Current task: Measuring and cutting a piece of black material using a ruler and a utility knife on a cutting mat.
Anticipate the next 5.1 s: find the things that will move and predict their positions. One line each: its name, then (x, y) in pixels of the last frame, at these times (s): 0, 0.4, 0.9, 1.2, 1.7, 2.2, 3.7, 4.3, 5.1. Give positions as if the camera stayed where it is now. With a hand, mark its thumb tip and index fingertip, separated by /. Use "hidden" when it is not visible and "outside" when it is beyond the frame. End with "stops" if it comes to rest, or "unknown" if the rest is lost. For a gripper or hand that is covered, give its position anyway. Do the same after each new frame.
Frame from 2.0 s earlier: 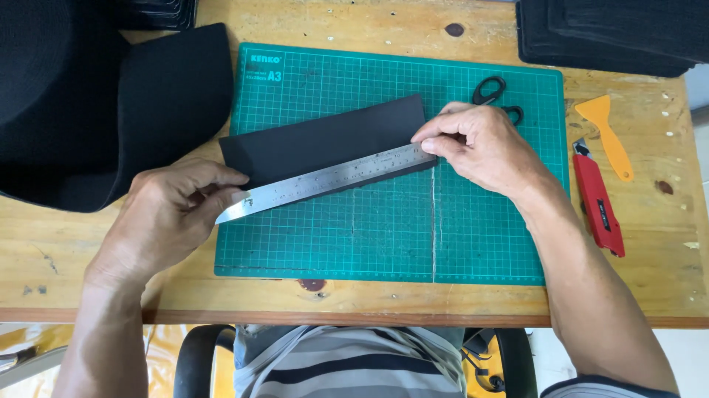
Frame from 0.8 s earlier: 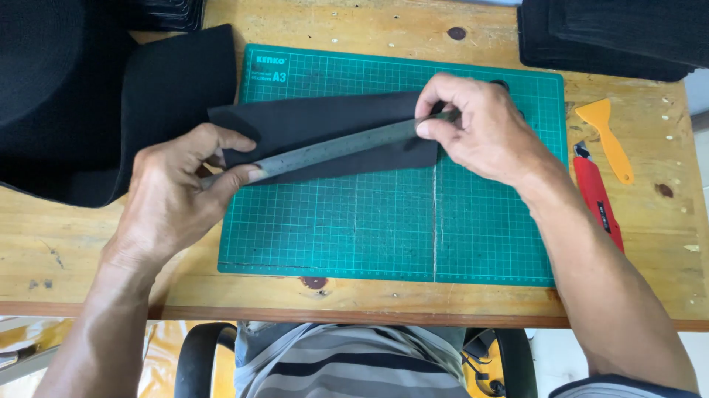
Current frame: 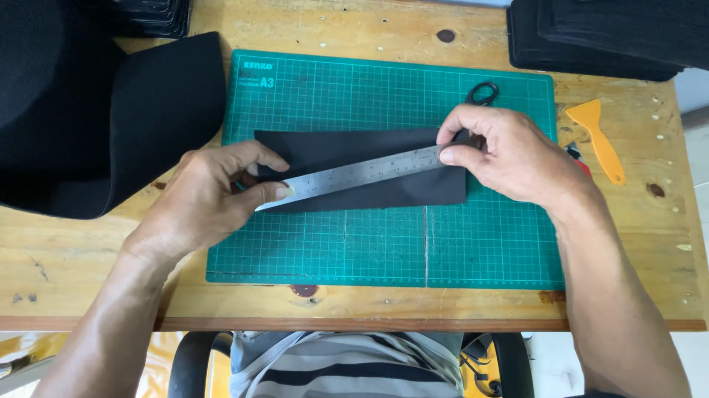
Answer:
steel ruler: (338, 179) (357, 184) (371, 168) (372, 171) (362, 185) (357, 187) (358, 190) (357, 190) (352, 190)
black rectangular piece of material: (360, 163) (364, 174) (375, 160) stops
black-handled scissors: (477, 104) (474, 118) (546, 131) stops
left hand: (286, 190)/(289, 174) (291, 198)/(294, 189) (305, 186)/(307, 179) (302, 186)/(309, 176) (292, 192)/(283, 177) (275, 185)/(295, 180) (269, 187)/(296, 185) (266, 190)/(295, 184) (269, 193)/(288, 185)
right hand: (443, 154)/(440, 152) (476, 129)/(464, 109) (483, 145)/(473, 134) (477, 145)/(479, 137) (474, 172)/(465, 177) (471, 176)/(465, 171) stops

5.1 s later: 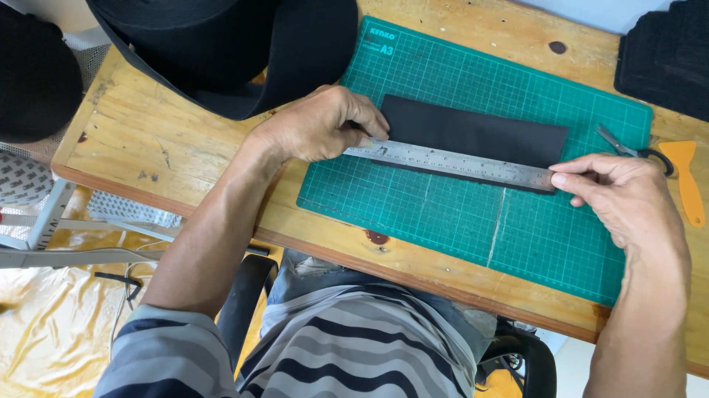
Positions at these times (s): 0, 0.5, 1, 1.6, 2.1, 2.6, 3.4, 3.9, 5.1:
steel ruler: (439, 161) (439, 161) (439, 160) (443, 164) (441, 158) (438, 157) (440, 158) (439, 159) (474, 98)
black rectangular piece of material: (469, 142) (470, 141) (469, 141) (471, 140) (471, 139) (470, 141) (471, 140) (470, 141) (507, 82)
left hand: (369, 142)/(387, 139) (368, 141)/(386, 138) (369, 146)/(384, 144) (366, 146)/(386, 142) (367, 145)/(390, 138) (370, 143)/(388, 137) (370, 146)/(392, 137) (365, 145)/(390, 138) (396, 77)/(414, 81)
right hand: (553, 177)/(553, 169) (555, 177)/(555, 169) (555, 180)/(553, 167) (556, 177)/(554, 168) (555, 175)/(551, 166) (553, 178)/(550, 168) (555, 178)/(550, 170) (554, 179)/(548, 172) (599, 115)/(588, 121)

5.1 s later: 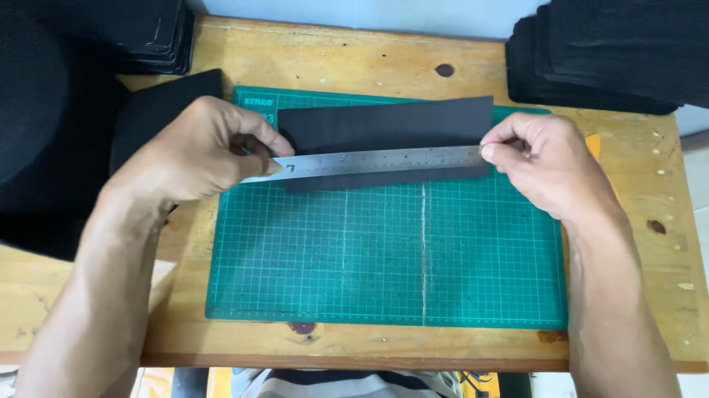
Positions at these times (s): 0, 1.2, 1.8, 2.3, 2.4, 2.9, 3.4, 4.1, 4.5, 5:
black rectangular piece of material: (388, 140) (381, 148) stops
left hand: (271, 165)/(293, 161) (276, 183)/(297, 169) (275, 186)/(297, 172) (278, 187)/(297, 173) (276, 185)/(296, 172) (270, 184)/(294, 174) (272, 182)/(293, 173) (263, 182)/(294, 160) (271, 187)/(293, 161) (275, 190)/(293, 161)
right hand: (489, 150)/(481, 157) (470, 156)/(466, 144) (469, 157)/(465, 144) (467, 155)/(464, 145) (471, 153)/(466, 142) (472, 150)/(462, 145) (471, 153)/(464, 146) (474, 156)/(469, 146) stops

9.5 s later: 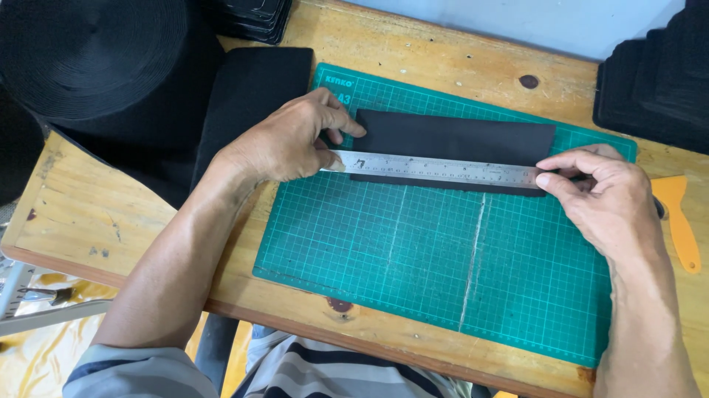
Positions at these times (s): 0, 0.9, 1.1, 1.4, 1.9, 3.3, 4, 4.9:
steel ruler: (419, 168) (447, 108) (439, 112) (433, 119) (426, 138) stops
black rectangular piece of material: (452, 150) (452, 148) (451, 152) (446, 173) (444, 185) (448, 182) (448, 181) (438, 181)
left hand: (333, 169)/(361, 133) (352, 104)/(357, 105) (347, 104)/(352, 105) (348, 113)/(353, 113) (342, 126)/(352, 131) (346, 134)/(352, 135) (346, 133)/(354, 134) (347, 138)/(358, 130)
right hand: (542, 177)/(540, 165) (531, 152)/(610, 108) (519, 166)/(564, 131) (538, 176)/(543, 146) (538, 188)/(561, 162) (536, 189)/(545, 143) (537, 190)/(549, 135) (536, 192)/(560, 139)

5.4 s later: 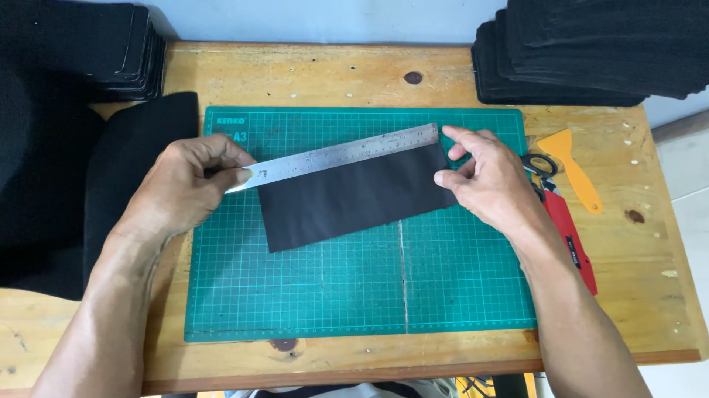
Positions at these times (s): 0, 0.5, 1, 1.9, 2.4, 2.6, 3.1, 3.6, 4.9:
steel ruler: (329, 157) (328, 157) (326, 158) (323, 158) (289, 68) (282, 47) (272, 47) (274, 53) (360, 157)
black rectangular piece of material: (357, 195) (364, 189) (366, 188) (367, 187) (395, 144) (397, 136) (398, 133) (376, 149) (354, 174)
left hand: (249, 171)/(256, 176) (245, 172)/(252, 174) (248, 173)/(254, 172) (246, 172)/(253, 172) (218, 126)/(218, 123) (206, 122)/(203, 113) (203, 117)/(196, 109) (205, 119)/(200, 113) (286, 194)/(308, 193)
right hand: (440, 175)/(443, 130) (443, 176)/(443, 134) (442, 176)/(442, 137) (442, 176)/(443, 135) (474, 148)/(470, 129) (479, 135)/(491, 133) (484, 132)/(490, 120) (467, 145)/(460, 128) (445, 193)/(456, 164)

